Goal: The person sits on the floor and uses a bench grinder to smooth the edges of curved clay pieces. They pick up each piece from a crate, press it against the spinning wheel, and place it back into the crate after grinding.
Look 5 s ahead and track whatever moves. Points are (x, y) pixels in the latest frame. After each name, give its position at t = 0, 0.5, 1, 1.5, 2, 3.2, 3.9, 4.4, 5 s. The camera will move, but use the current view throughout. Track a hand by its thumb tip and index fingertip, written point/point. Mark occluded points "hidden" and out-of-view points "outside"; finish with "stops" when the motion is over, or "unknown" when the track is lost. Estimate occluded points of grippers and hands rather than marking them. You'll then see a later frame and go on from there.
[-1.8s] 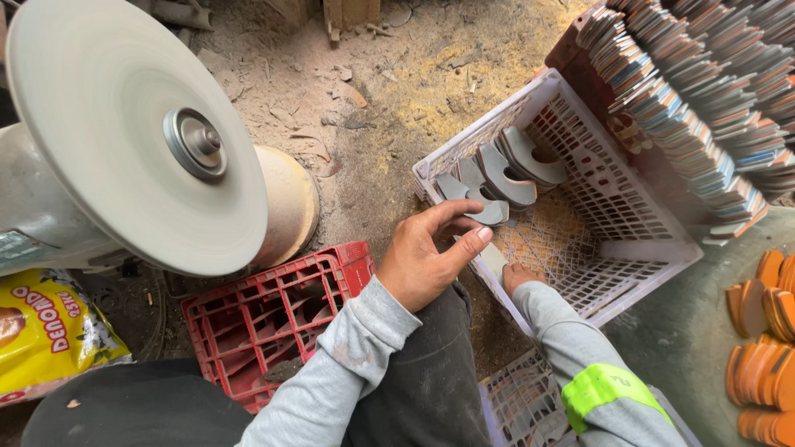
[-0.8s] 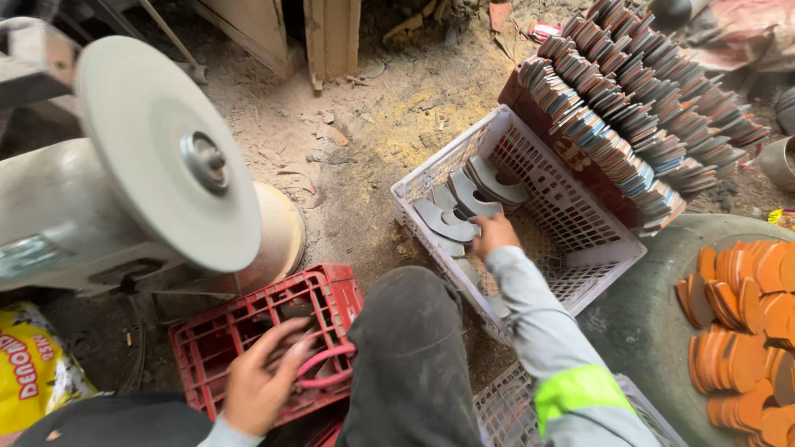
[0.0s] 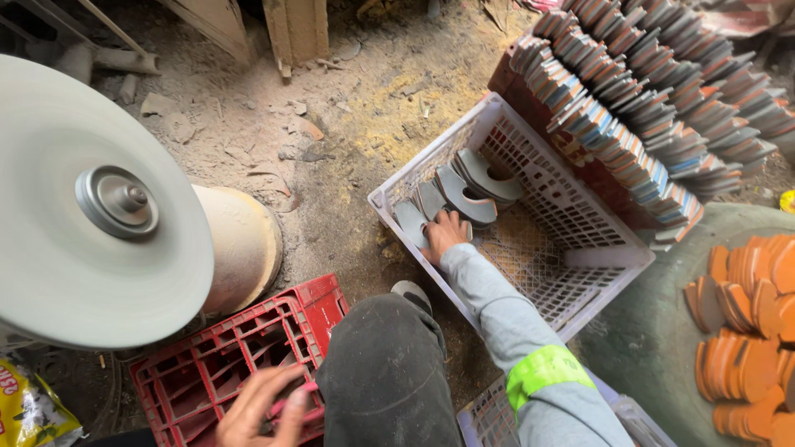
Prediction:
thick stack of gray and orange curved pieces: hidden hidden outside outside outside (667, 428) (681, 427) (675, 429) outside
left hand: (301, 388)/(296, 367) (599, 349)/(603, 321) (564, 421)/(562, 401) (549, 397)/(545, 380) (550, 401)/(546, 381) (551, 402)/(547, 375) (562, 418)/(557, 383) (561, 420)/(555, 381) (566, 430)/(556, 392)
right hand: (426, 253)/(429, 235) (597, 361)/(596, 336) (609, 446)/(615, 444) (579, 392)/(601, 385) (565, 387)/(585, 385) (595, 430)/(606, 425) (600, 426)/(606, 410) (598, 428)/(611, 417) outside/(642, 439)

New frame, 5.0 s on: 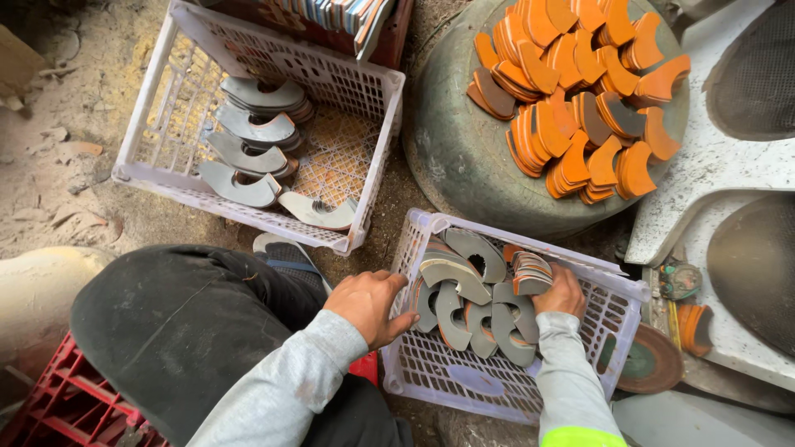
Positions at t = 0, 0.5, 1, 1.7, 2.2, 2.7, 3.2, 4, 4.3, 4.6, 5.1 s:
thick stack of gray and orange curved pieces: (530, 272) (459, 388) (413, 347) (361, 390) (332, 407) (464, 334) (418, 391) outside outside outside outside
single orange curved piece: hidden (549, 299) (549, 299) (549, 299) (549, 299) (514, 254) (540, 275) outside outside outside outside
left hand: (412, 320)/(398, 288) (455, 279)/(467, 302) (364, 319)/(333, 331) (387, 315)/(350, 280) (287, 429)/(358, 348) (427, 319)/(469, 280) (404, 337)/(448, 294) outside outside outside outside
right hand: (536, 286)/(551, 263) (474, 356)/(471, 323) (350, 426)/(320, 399) (355, 397)/(306, 364) (500, 260)/(497, 262) (525, 261)/(530, 257) (546, 284)/(558, 270) outside outside outside outside

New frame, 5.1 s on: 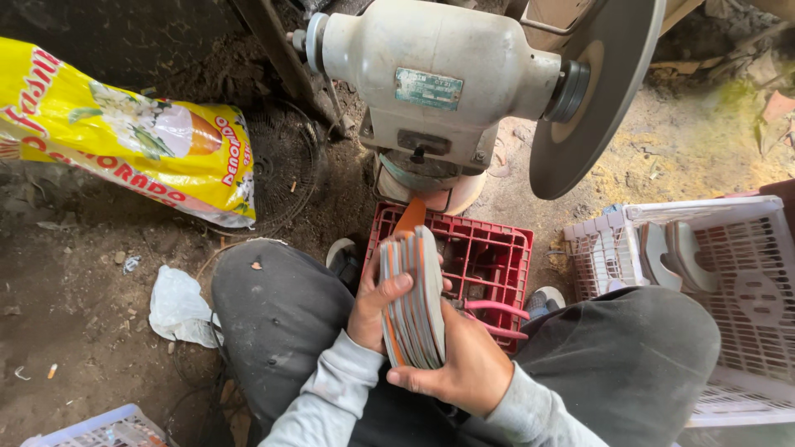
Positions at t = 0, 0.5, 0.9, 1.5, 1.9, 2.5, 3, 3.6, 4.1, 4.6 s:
thick stack of gray and orange curved pieces: (412, 298) (402, 363) (417, 363) (399, 288) (402, 201) (398, 195) (397, 197) (391, 204) stops
stack of gray and orange curved pieces: outside outside outside outside outside outside outside outside outside (787, 404)
left hand: (402, 276)/(415, 238) (385, 349)/(388, 308) (409, 311)/(419, 297) (390, 242)/(411, 222) (422, 188)/(387, 160) (416, 182)/(396, 174) (415, 180)/(390, 174) (423, 225)/(391, 207) (779, 445)/(777, 426) (771, 413)/(756, 390)
right hand: (392, 379)/(413, 308) (420, 422)/(396, 357) (435, 420)/(416, 382) (399, 361)/(391, 333) (389, 253)/(415, 239) (381, 245)/(410, 216) (387, 248)/(409, 220) (544, 392)/(540, 322) outside (679, 400)/(705, 386)

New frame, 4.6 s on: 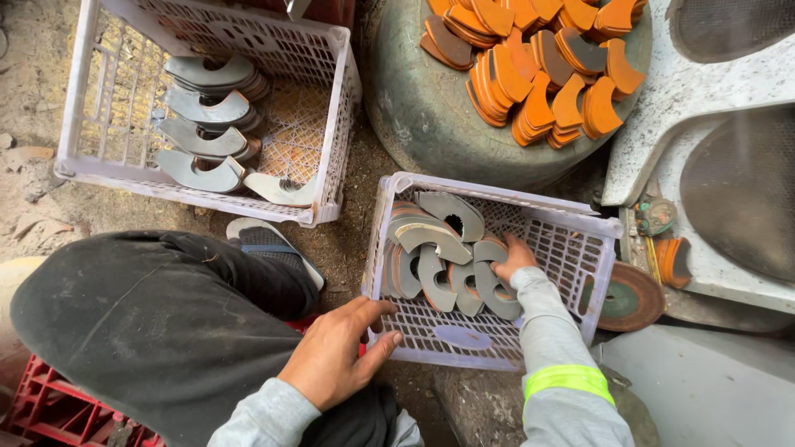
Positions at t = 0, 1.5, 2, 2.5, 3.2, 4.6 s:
thick stack of gray and orange curved pieces: (43, 358) (43, 358) (43, 358) (43, 358) (43, 358) (29, 350)
stack of gray and orange curved pieces: (492, 253) (540, 273) (486, 378) outside outside outside
single gray curved piece: hidden hidden hidden hidden outside (37, 317)
left hand: (397, 339)/(392, 313) (441, 333)/(435, 290) (393, 329)/(407, 315) outside/(177, 443) outside (1, 346)/outside
right hand: (494, 264)/(507, 232) (538, 292)/(549, 285) (532, 358)/(539, 323) outside outside (76, 384)/(98, 323)

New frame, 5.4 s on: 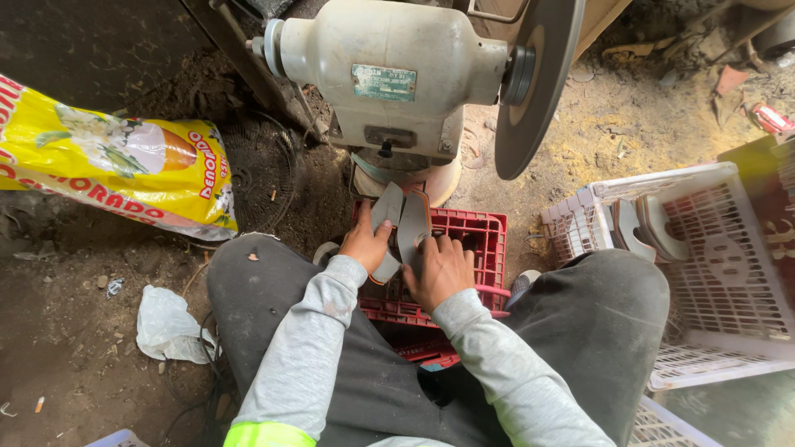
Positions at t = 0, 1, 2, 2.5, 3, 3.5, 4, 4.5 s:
stack of gray and orange curved pieces: (414, 227) (418, 244) (415, 241) (412, 232) stops
single gray curved piece: (414, 226) (418, 242) (414, 238) (500, 287) (548, 237) (517, 193) (501, 191) (512, 219)
pliers with pink handles: (482, 299) (451, 308) (469, 306) stops
left hand: (387, 223)/(363, 197) (425, 249)/(379, 193) (391, 212)/(364, 199) (503, 387)/(498, 317) (534, 316)/(540, 265) (514, 244)/(512, 218) (506, 228)/(503, 206) (489, 266)/(491, 230)
right hand: (408, 271)/(426, 253) (461, 300)/(458, 294) (419, 287)/(421, 263) (513, 323)/(512, 313) (535, 277)/(537, 267) (539, 182)/(526, 165) (525, 182)/(514, 149) (537, 219)/(511, 209)

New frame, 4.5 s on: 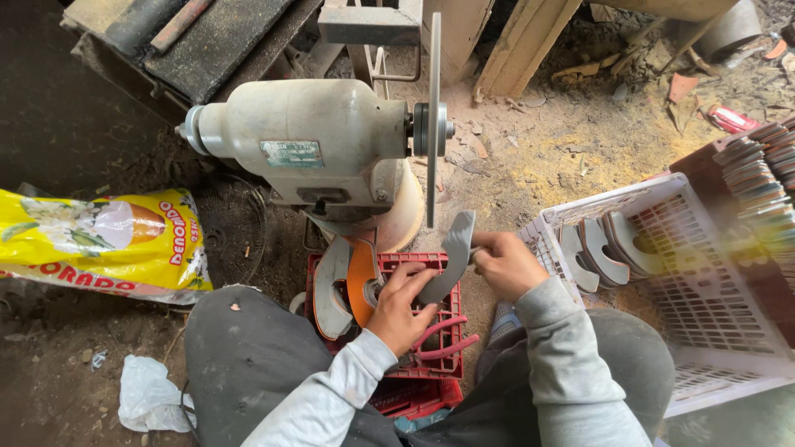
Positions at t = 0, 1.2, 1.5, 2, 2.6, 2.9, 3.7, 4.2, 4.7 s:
single gray curved piece: (452, 258) (446, 245) (439, 237) (438, 238) (435, 226) (434, 228) (438, 228) (438, 238) (459, 278)
left hand: (435, 308)/(432, 272) (431, 297)/(431, 266) (443, 271)/(444, 245) (441, 283)/(445, 258) (440, 255)/(445, 245) (439, 257)/(446, 248) (444, 256)/(448, 245) (442, 270)/(449, 261) (475, 336)/(457, 316)
right hand: (476, 255)/(453, 247) (467, 238)/(446, 224) (460, 223)/(443, 188) (459, 232)/(445, 196) (457, 220)/(442, 183) (454, 223)/(439, 183) (460, 224)/(443, 188) (458, 239)/(439, 201) (477, 288)/(468, 272)

